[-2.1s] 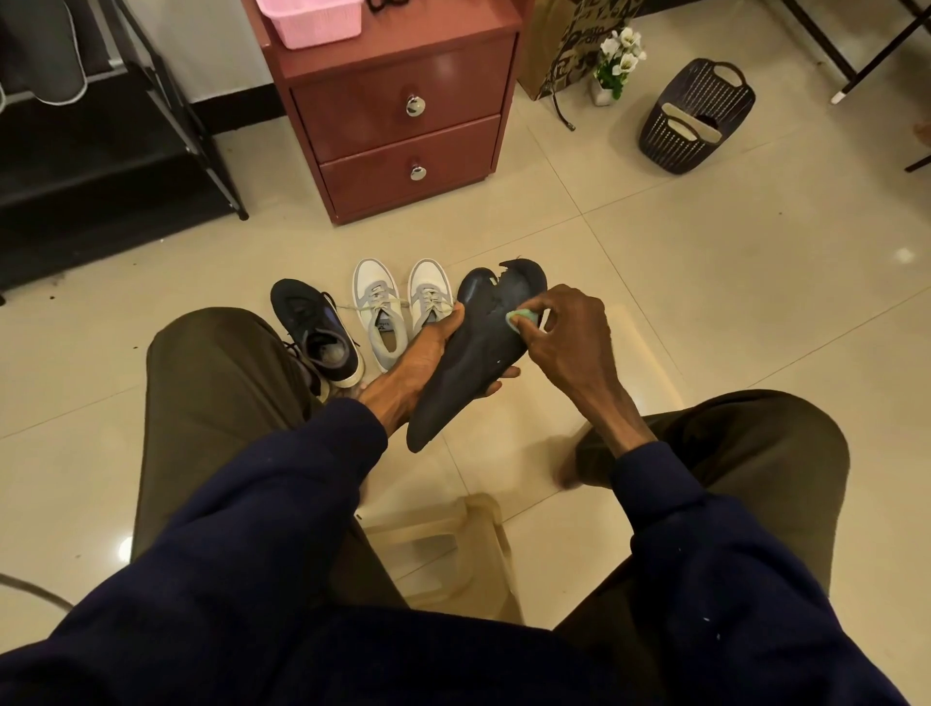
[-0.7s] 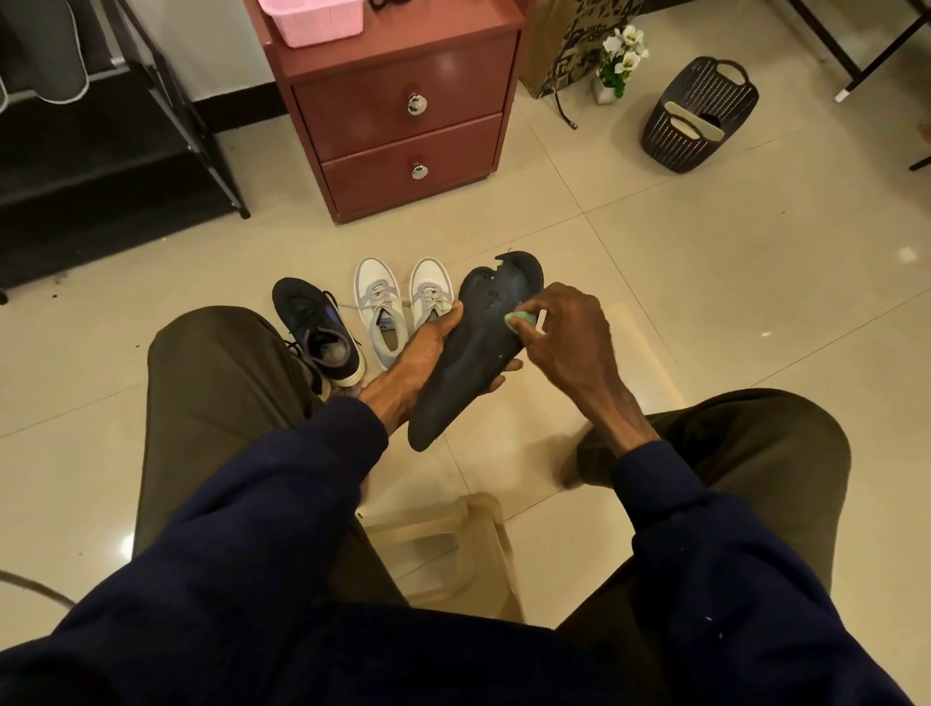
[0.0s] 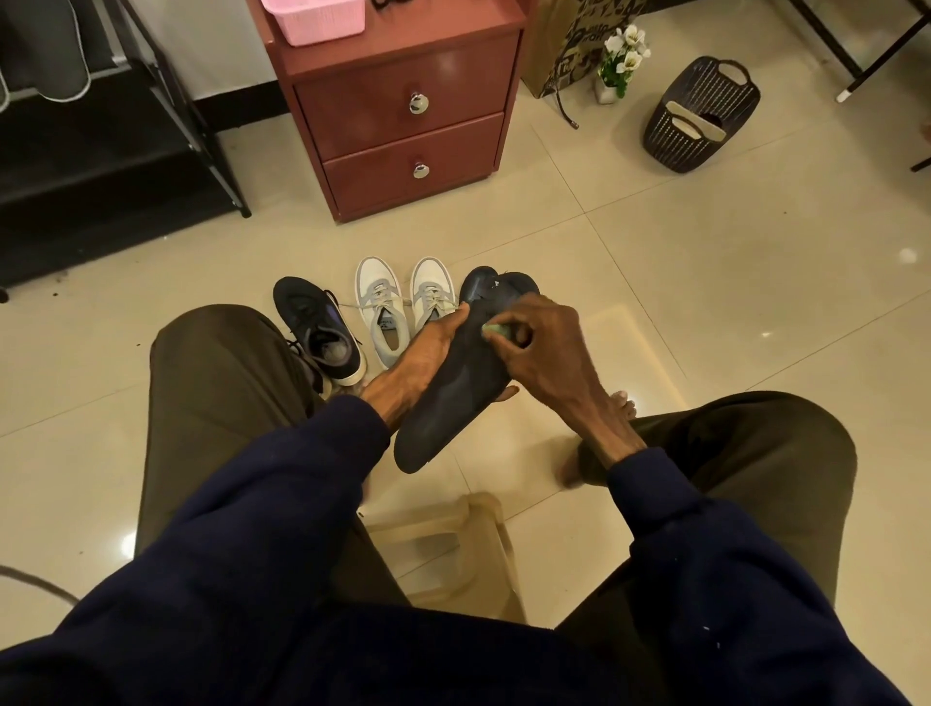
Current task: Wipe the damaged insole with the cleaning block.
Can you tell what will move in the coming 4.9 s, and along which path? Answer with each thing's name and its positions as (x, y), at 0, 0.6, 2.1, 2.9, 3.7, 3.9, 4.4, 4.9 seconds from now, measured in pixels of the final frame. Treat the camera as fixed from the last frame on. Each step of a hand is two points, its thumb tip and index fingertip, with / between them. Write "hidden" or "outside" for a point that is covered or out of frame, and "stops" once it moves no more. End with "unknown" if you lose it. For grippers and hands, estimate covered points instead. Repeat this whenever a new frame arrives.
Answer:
small green cleaning block: (498, 330) (521, 317) (538, 310) (531, 313) (537, 316) (519, 320) (522, 317) (534, 310)
left hand: (470, 309)/(494, 321) (478, 313)/(508, 332) (491, 323)/(520, 345) (492, 324)/(521, 347) (485, 317)/(515, 338) (482, 317)/(512, 338) (484, 319)/(514, 340) (490, 323)/(517, 347)
right hand: (486, 338)/(491, 332) (516, 316)/(524, 311) (527, 308)/(534, 306) (523, 313)/(530, 312) (523, 313)/(533, 312) (512, 322)/(519, 321) (512, 319)/(517, 314) (526, 308)/(532, 308)

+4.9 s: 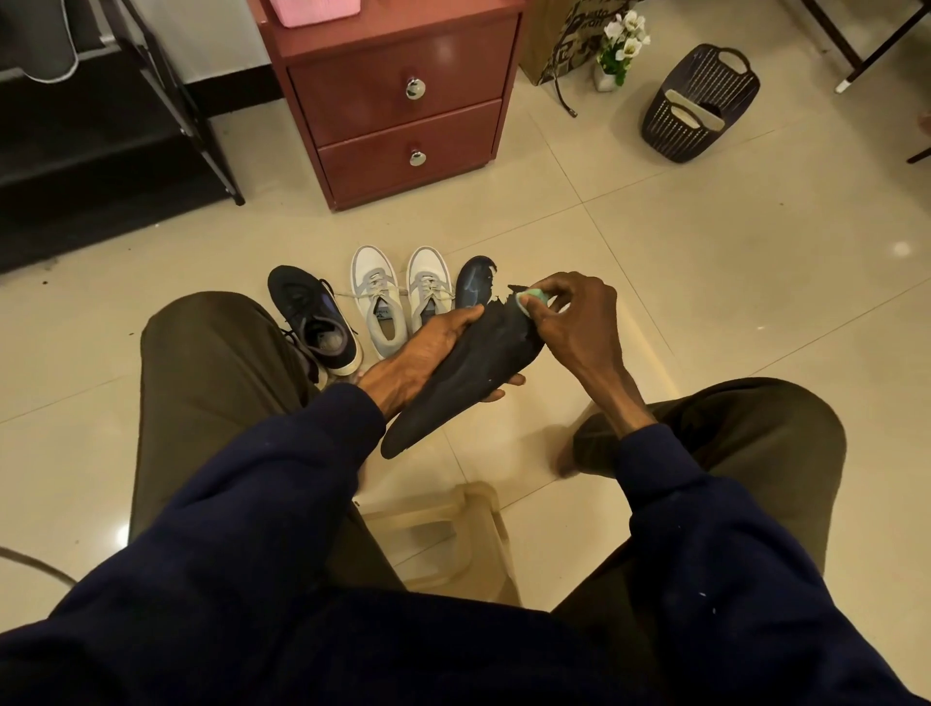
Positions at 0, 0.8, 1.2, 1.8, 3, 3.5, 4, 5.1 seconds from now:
small green cleaning block: (531, 298) (542, 297) (532, 300) (519, 306) (527, 300) (541, 297) (517, 301) (504, 311)
left hand: (487, 311)/(513, 335) (481, 305)/(511, 329) (486, 309)/(513, 329) (480, 294)/(517, 334) stops
right hand: (523, 297)/(528, 296) (532, 294)/(539, 290) (524, 295)/(532, 293) (509, 305)/(515, 302) (518, 300)/(527, 296) (529, 295)/(535, 293) (509, 302)/(514, 295) (500, 311)/(505, 307)

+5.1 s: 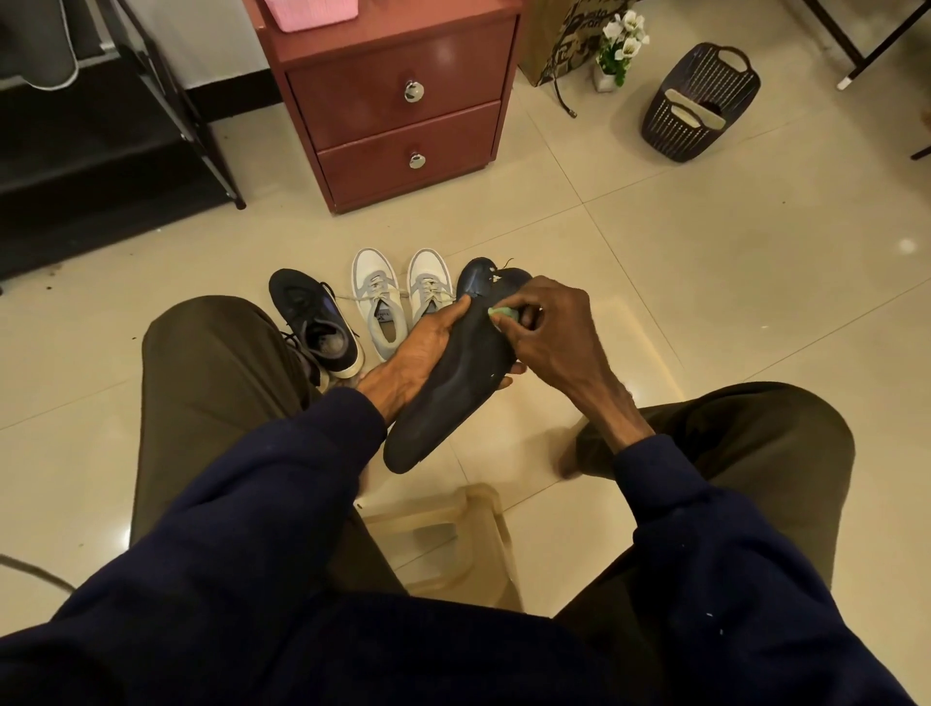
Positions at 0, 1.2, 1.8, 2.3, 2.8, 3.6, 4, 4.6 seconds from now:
damaged black insole: (460, 371) (456, 363) (461, 365) (460, 360) (455, 347) (486, 310) (478, 311) (467, 307)
small green cleaning block: (503, 313) (497, 323) (533, 304) (492, 322) (489, 326) (483, 331) (476, 348) (476, 343)
left hand: (476, 301)/(508, 322) (459, 296)/(483, 316) (461, 296)/(491, 318) (458, 295)/(480, 309) (467, 292)/(481, 306) (474, 310)/(492, 318) (469, 306)/(481, 313) (452, 298)/(465, 307)
right hand: (499, 313)/(505, 309) (490, 322)/(497, 317) (516, 306)/(524, 300) (484, 327)/(488, 322) (482, 329)/(489, 320) (483, 327)/(486, 322) (477, 343)/(480, 338) (463, 359)/(467, 352)

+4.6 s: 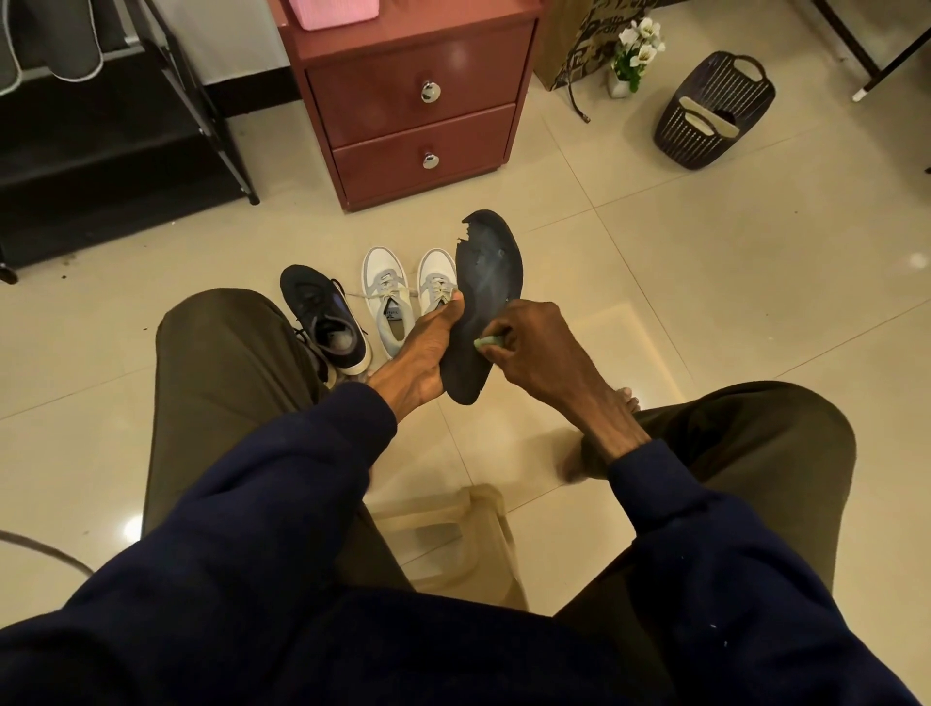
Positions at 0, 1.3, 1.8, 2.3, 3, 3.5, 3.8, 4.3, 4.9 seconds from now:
damaged black insole: (480, 306) (499, 318) (492, 314) (494, 316) (483, 335) (492, 329) (482, 340) (489, 345) (486, 357)
small green cleaning block: (489, 342) (515, 323) (489, 351) (520, 327) (496, 348) (518, 315) (493, 342) (523, 311) (521, 311)
left hand: (466, 297)/(477, 306) (489, 312)/(505, 324) (480, 309)/(494, 317) (483, 308)/(490, 314) (474, 303)/(492, 316) (477, 301)/(506, 323) (480, 300)/(502, 317) (485, 307)/(518, 331) (485, 313)/(518, 322)
right hand: (475, 357)/(480, 351) (505, 325)/(511, 319) (486, 346)/(493, 341) (509, 328)/(519, 327) (490, 348)/(494, 341) (507, 317)/(515, 313) (488, 339)/(491, 333) (513, 313)/(517, 310) (514, 313)/(519, 309)

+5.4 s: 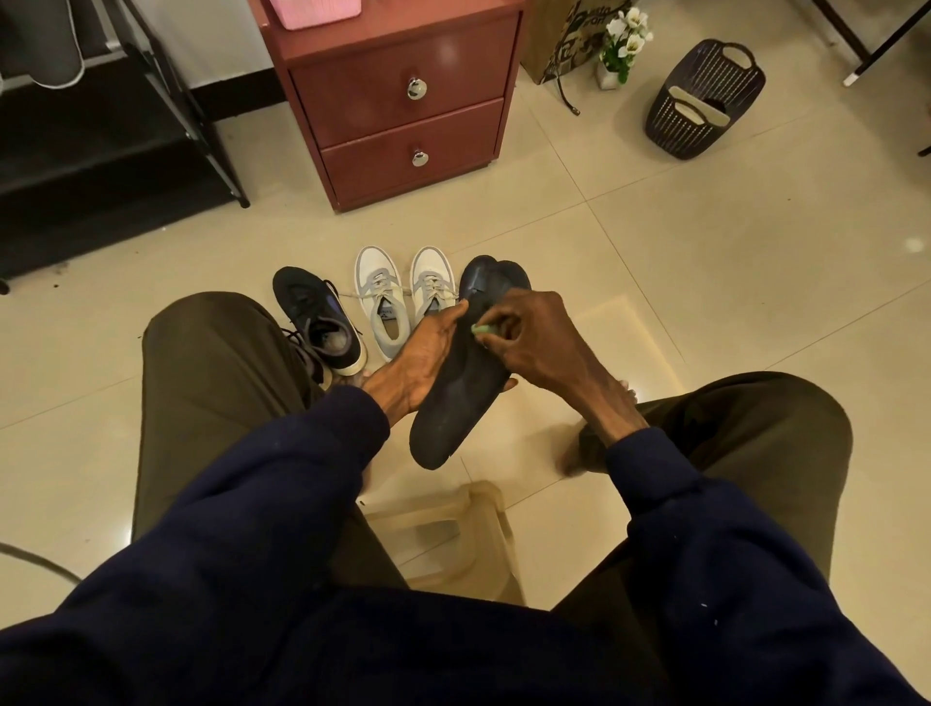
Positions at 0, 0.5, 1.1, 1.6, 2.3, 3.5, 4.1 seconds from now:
damaged black insole: (467, 367) (471, 361) (472, 358) (473, 359) (472, 371) (467, 340) (463, 349)
small green cleaning block: (484, 330) (517, 309) (525, 308) (537, 305) (522, 299) (514, 282) (478, 303)
left hand: (474, 306)/(511, 319) (476, 306)/(514, 323) (475, 303)/(511, 324) (475, 308)/(504, 327) (487, 307)/(515, 339) (477, 312)/(475, 310) (463, 272)/(499, 306)
right hand: (481, 328)/(485, 323) (509, 308)/(519, 307) (513, 308)/(523, 304) (534, 302)/(543, 298) (516, 300)/(519, 293) (509, 281)/(520, 280) (469, 303)/(480, 298)

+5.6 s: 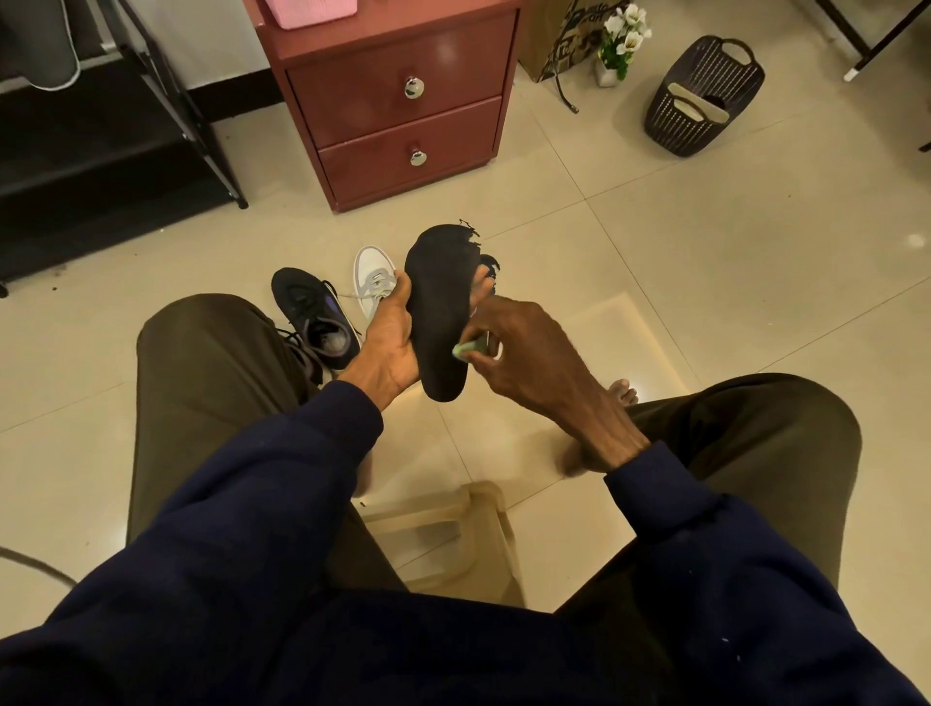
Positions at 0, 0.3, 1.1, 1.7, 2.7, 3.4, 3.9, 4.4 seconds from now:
damaged black insole: (441, 309) (469, 324) (478, 344) (483, 383) (483, 367) (468, 358) (455, 338) (472, 324)
small green cleaning block: (471, 346) (476, 330) (537, 291) (488, 323) (495, 329) (502, 321) (457, 401) (533, 311)
left hand: (414, 274)/(464, 279) (459, 286)/(487, 299) (481, 316)/(502, 316) (492, 372)/(511, 311) (490, 346)/(505, 301) (458, 301)/(488, 310) (435, 290)/(477, 297) (467, 295)/(491, 302)
right hand: (464, 348)/(474, 335) (473, 335)/(476, 328) (527, 294)/(536, 290) (480, 328)/(486, 322) (492, 331)/(496, 326) (483, 334)/(487, 332) (452, 405)/(453, 401) (523, 309)/(530, 305)

